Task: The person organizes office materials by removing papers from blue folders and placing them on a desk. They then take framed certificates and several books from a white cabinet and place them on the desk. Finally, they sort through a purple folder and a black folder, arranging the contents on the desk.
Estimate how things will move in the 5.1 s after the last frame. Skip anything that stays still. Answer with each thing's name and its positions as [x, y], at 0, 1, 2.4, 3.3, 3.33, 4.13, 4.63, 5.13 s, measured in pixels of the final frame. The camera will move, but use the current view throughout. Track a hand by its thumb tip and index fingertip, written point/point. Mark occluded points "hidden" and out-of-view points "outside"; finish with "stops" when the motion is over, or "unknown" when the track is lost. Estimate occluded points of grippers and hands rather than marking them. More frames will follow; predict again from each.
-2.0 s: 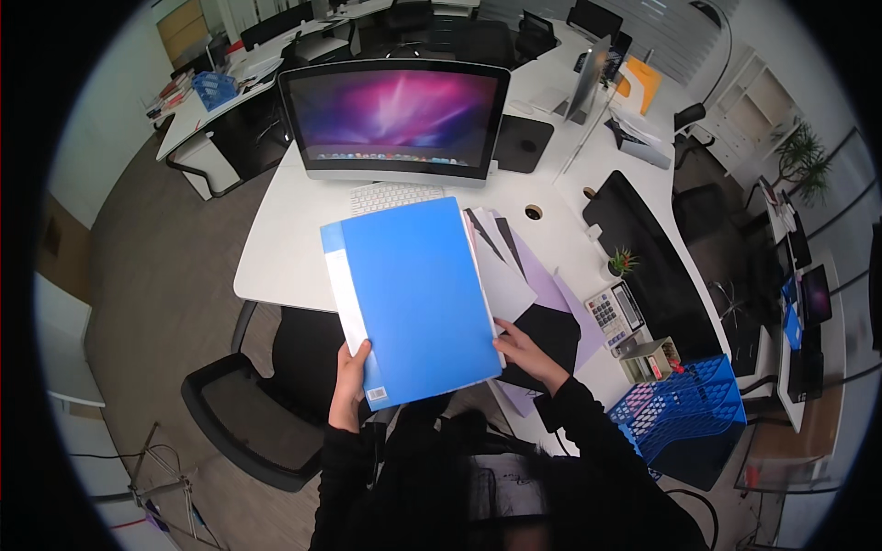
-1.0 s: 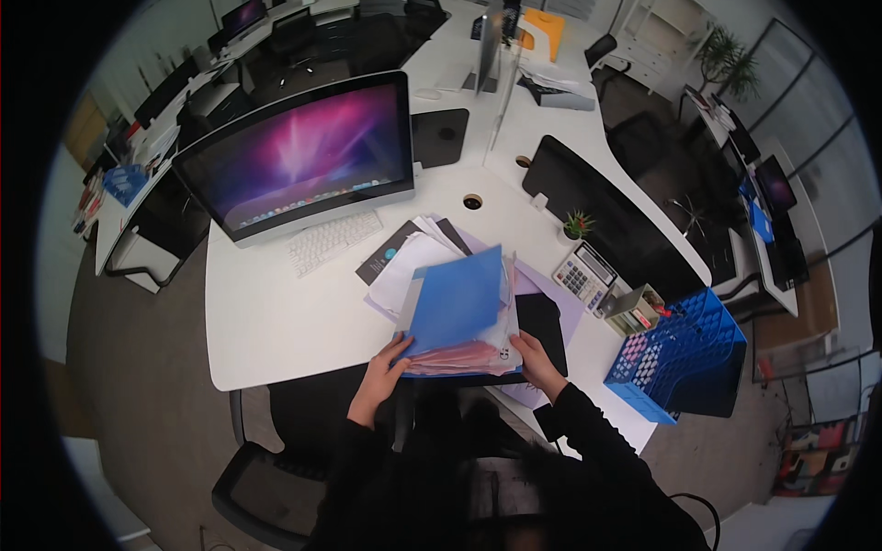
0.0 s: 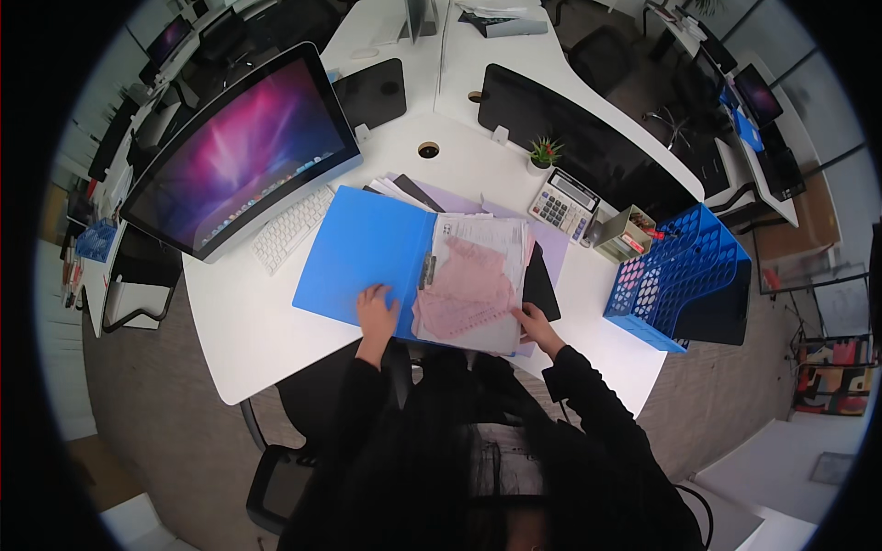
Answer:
blue folder: [397, 270] [403, 265] [378, 261] [396, 291] [393, 289] [377, 283] [340, 267] [337, 271]
stack of pink and white papers: [470, 282] [473, 279] [469, 288] [491, 301] stops
left hand: [394, 302]/[389, 288] [421, 285]/[412, 285] [336, 295]/[329, 290] [353, 338]/[350, 319] [350, 336]/[348, 319] [318, 326]/[309, 324] [319, 332]/[314, 328] [312, 328]/[297, 326]
right hand: [513, 315]/[518, 307] [505, 322]/[514, 308] [511, 313]/[514, 312] [526, 328]/[527, 318] [526, 328]/[527, 318] [527, 328]/[525, 317] [518, 323]/[517, 310] [570, 312]/[571, 300]

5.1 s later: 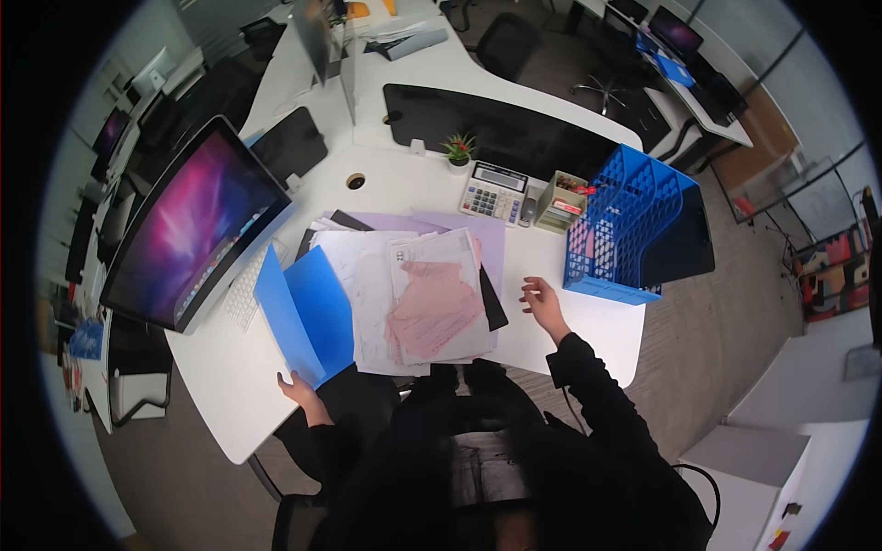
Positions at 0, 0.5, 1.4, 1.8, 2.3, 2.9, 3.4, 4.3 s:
bunch of brown pens: hidden hidden hidden hidden [566, 179] [543, 170] [454, 260] [453, 264]
left hand: [292, 372]/[278, 373] [313, 318]/[290, 305] unknown
right hand: [526, 294]/[524, 282] [688, 281]/[714, 281] [567, 218]/[575, 196] [553, 193]/[556, 177] [561, 179]/[560, 178] [559, 172]/[555, 166] [464, 283]/[458, 270] [566, 185]/[566, 185]

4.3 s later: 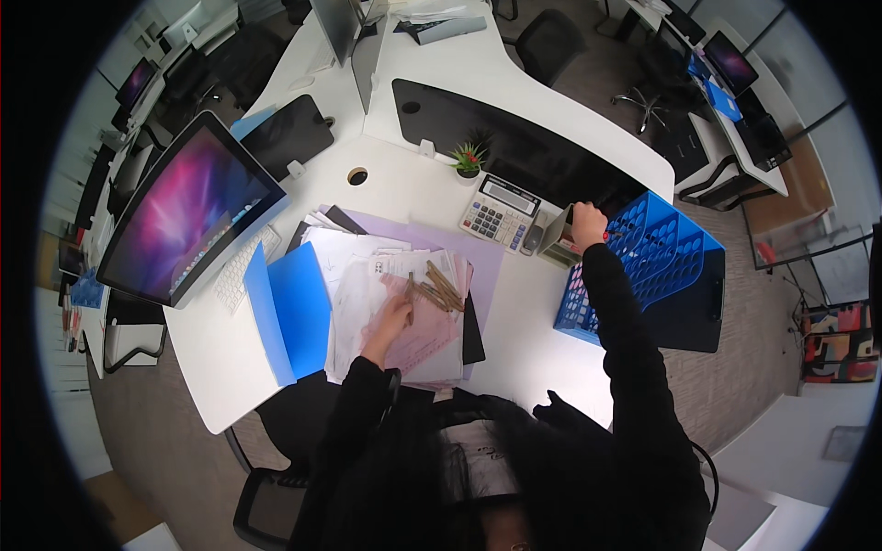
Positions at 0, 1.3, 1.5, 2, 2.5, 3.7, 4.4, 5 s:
red pens: [605, 236] hidden hidden [606, 231] [484, 251] [444, 299] stops
left hand: [411, 306]/[411, 295] [394, 314]/[391, 300] [392, 314]/[390, 301] [390, 323]/[390, 312] [402, 320]/[403, 309] [396, 323]/[398, 312] stops
right hand: [579, 216]/[579, 215] [582, 228]/[588, 221] [584, 225]/[585, 226] [604, 211]/[604, 212] [493, 248]/[488, 244] [565, 240]/[565, 233] [569, 247]/[571, 242] [571, 240]/[576, 237]

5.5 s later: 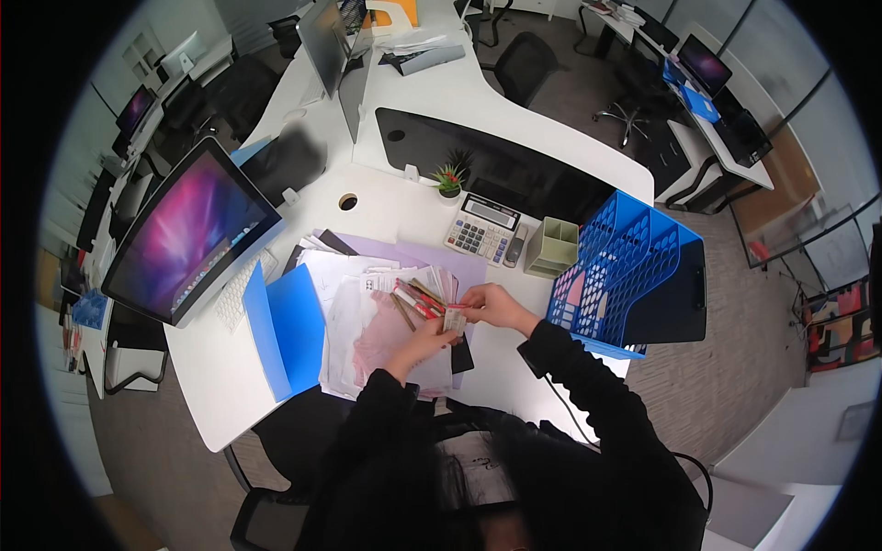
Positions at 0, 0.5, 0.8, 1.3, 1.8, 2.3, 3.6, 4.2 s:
small red and white box: [453, 321] [418, 312] [416, 313] [415, 313] [416, 312] hidden hidden hidden
yellow sticky note pad: hidden hidden hidden hidden [546, 262] [467, 299] [420, 309] [420, 309]
left hand: [457, 332]/[460, 326] [423, 321]/[427, 328] [418, 325]/[416, 323] [410, 328]/[405, 320] [410, 328]/[406, 321] [449, 317]/[442, 294] [398, 329]/[393, 326] [400, 329]/[399, 327]
right hand: [465, 314]/[464, 309] [534, 291]/[546, 276] [534, 281]/[542, 271] [528, 273]/[541, 258] [535, 272]/[545, 261] [487, 307]/[477, 295] [536, 266]/[544, 265] [542, 278]/[551, 279]

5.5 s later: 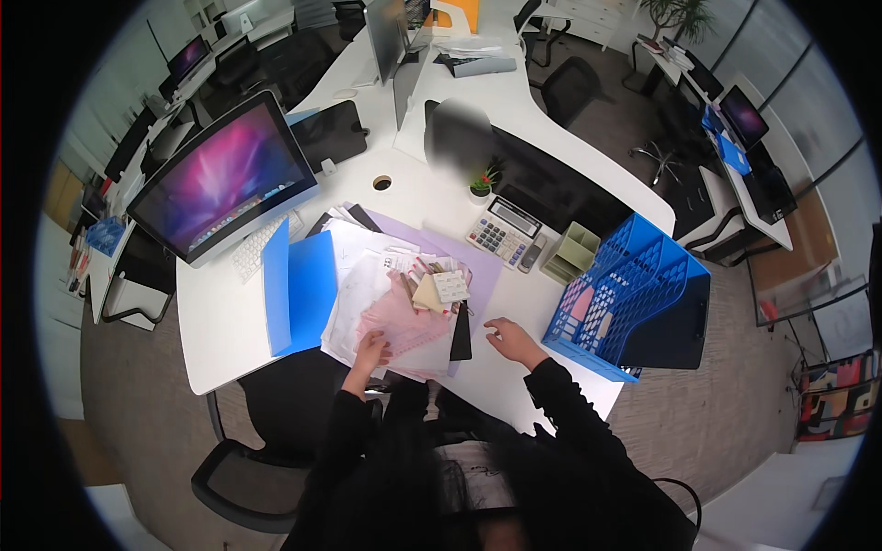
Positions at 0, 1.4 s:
left hand: [383, 341]/[382, 332] [387, 479]/[388, 476]
right hand: [489, 337]/[487, 327] [423, 436]/[416, 430]

